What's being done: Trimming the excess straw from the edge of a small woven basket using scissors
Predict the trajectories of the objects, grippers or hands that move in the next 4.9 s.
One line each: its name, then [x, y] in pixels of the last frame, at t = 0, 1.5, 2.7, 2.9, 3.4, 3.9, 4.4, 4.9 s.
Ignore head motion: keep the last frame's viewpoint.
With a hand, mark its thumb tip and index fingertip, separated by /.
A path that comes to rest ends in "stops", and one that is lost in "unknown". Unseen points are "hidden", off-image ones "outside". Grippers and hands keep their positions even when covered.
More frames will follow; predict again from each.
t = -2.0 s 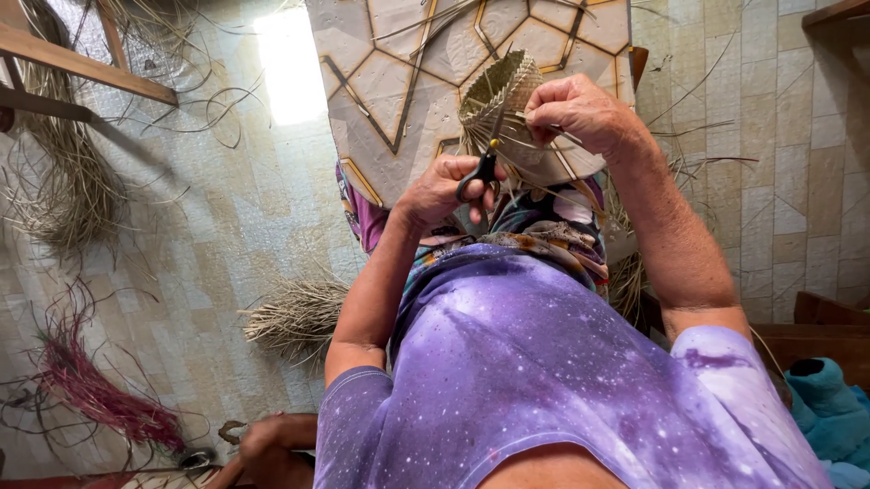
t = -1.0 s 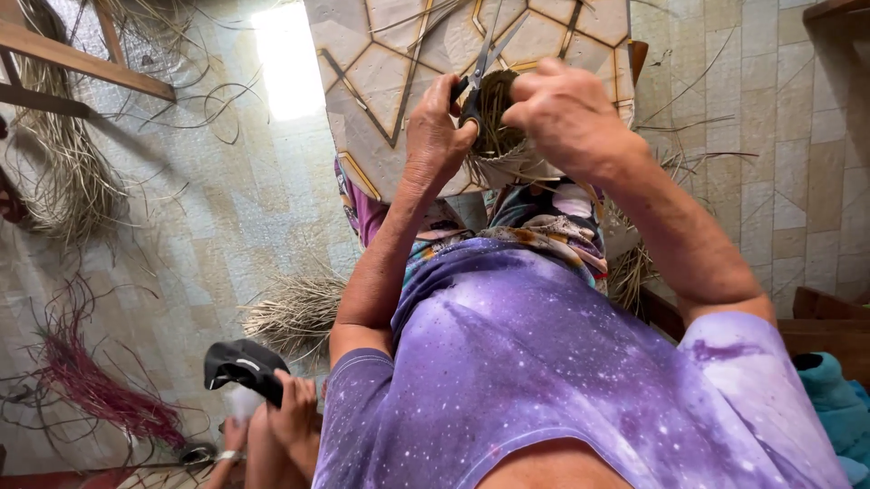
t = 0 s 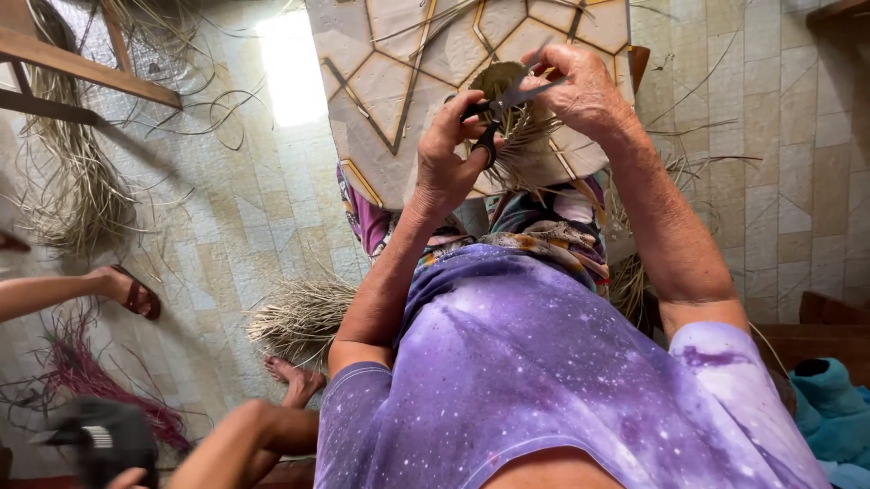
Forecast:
black-handled scissors: [499, 107] [502, 83] [493, 171] [496, 162] [493, 153] [447, 151] [481, 87] [462, 83]
small woven straw basket: [513, 109] [503, 107] [490, 109] [488, 107] [485, 106] [497, 106] [501, 130] [495, 123]
left hand: [493, 146]/[480, 93] [498, 132]/[473, 82] [485, 209]/[508, 194] [486, 200]/[508, 183] [482, 190]/[505, 175] [453, 172]/[463, 148] [465, 134]/[462, 94] [458, 128]/[456, 92]
right hand: [526, 86]/[526, 68] [535, 117]/[533, 121] [523, 109]/[525, 118] [523, 111]/[525, 120] [518, 112]/[522, 120] [530, 119]/[529, 128] [555, 127]/[549, 132] [523, 109]/[513, 93]

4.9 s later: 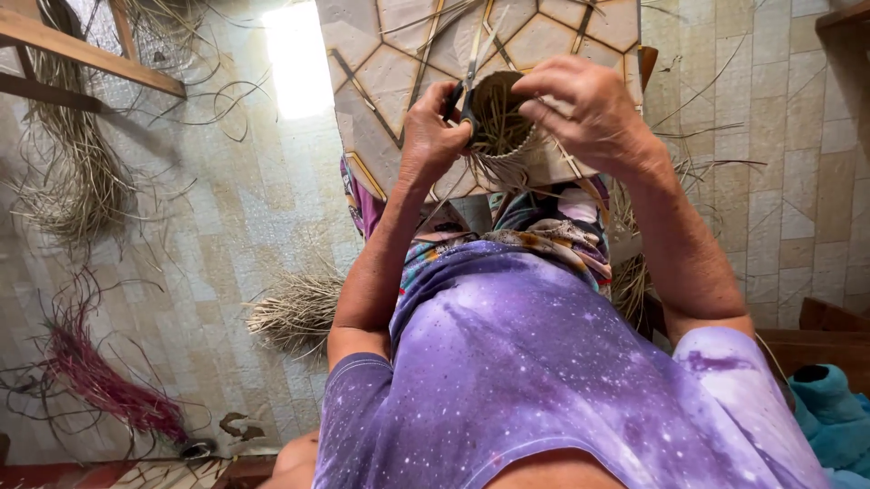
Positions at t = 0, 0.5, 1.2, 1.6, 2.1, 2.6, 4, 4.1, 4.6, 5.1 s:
black-handled scissors: [468, 82] [448, 95] [511, 116] [505, 105] [492, 97] [486, 176] [506, 161] [507, 158] [438, 127] [463, 99]
small woven straw basket: [500, 122] [492, 125] [508, 124] [513, 132] [513, 129] [510, 126] [500, 130] [501, 129] [517, 134] [504, 125]
left hand: [463, 126]/[461, 90] [461, 128]/[453, 106] [500, 155]/[487, 103] [502, 151]/[480, 101] [503, 145]/[476, 100] [492, 216]/[509, 193] [497, 196]/[525, 185] [499, 195]/[526, 184] [468, 157]/[457, 134] [481, 141]/[456, 98]
right hand: [529, 108]/[519, 91] [531, 141]/[536, 138] [538, 139]/[534, 134] [537, 137]/[538, 138] [528, 118]/[526, 123] [530, 108]/[528, 114] [522, 117]/[524, 126] [522, 116]/[523, 125] [548, 131]/[548, 137] [552, 146]/[546, 140]

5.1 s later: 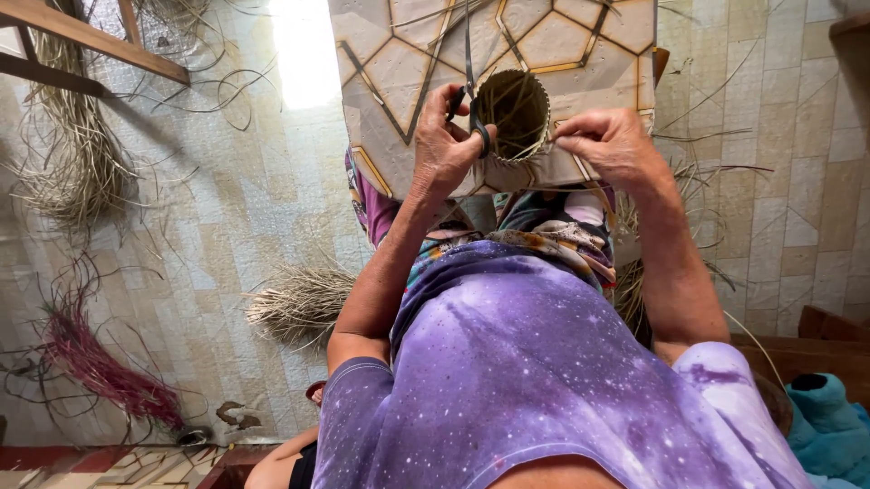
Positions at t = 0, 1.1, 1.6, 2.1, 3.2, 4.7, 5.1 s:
black-handled scissors: [472, 92] [445, 108] [513, 111] [509, 91] [523, 172] [477, 105] [496, 86]
small woven straw basket: [513, 121] [500, 126] [513, 129] [528, 116] [532, 121] [544, 134] [529, 124]
left hand: [488, 136]/[465, 91] [467, 135]/[454, 112] [510, 149]/[486, 103] [526, 142]/[499, 96] [513, 210]/[536, 199] [507, 128]/[485, 103] [497, 137]/[484, 86]
right hand: [560, 144]/[555, 137] [542, 134]/[541, 127] [544, 130]/[549, 127] [550, 127]/[545, 132] [556, 116]/[554, 122] [575, 157]/[576, 164] [578, 148]/[568, 143]

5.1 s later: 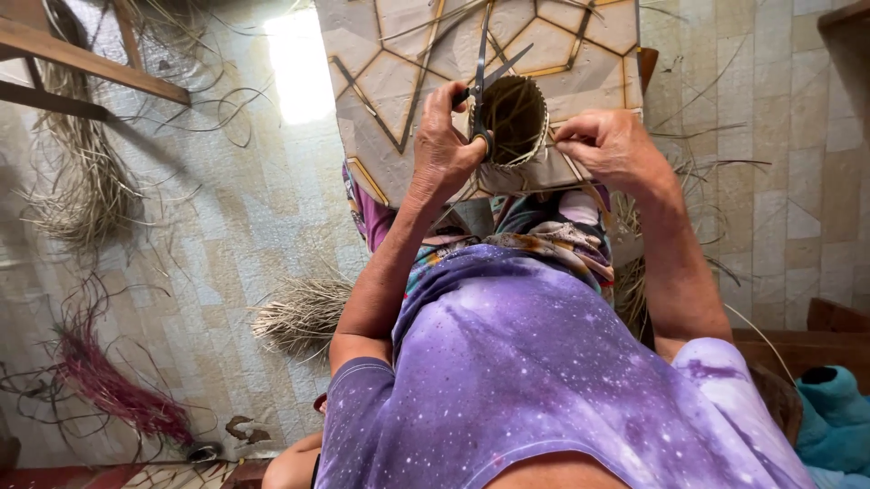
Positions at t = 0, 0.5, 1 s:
black-handled scissors: [478, 90] [450, 94] [429, 101]
small woven straw basket: [513, 125] [494, 124] [480, 120]
left hand: [482, 139]/[466, 90] [471, 137]/[447, 97] [453, 129]/[434, 101]
right hand: [563, 146]/[553, 141] [501, 121]/[506, 118] [532, 128]/[523, 123]

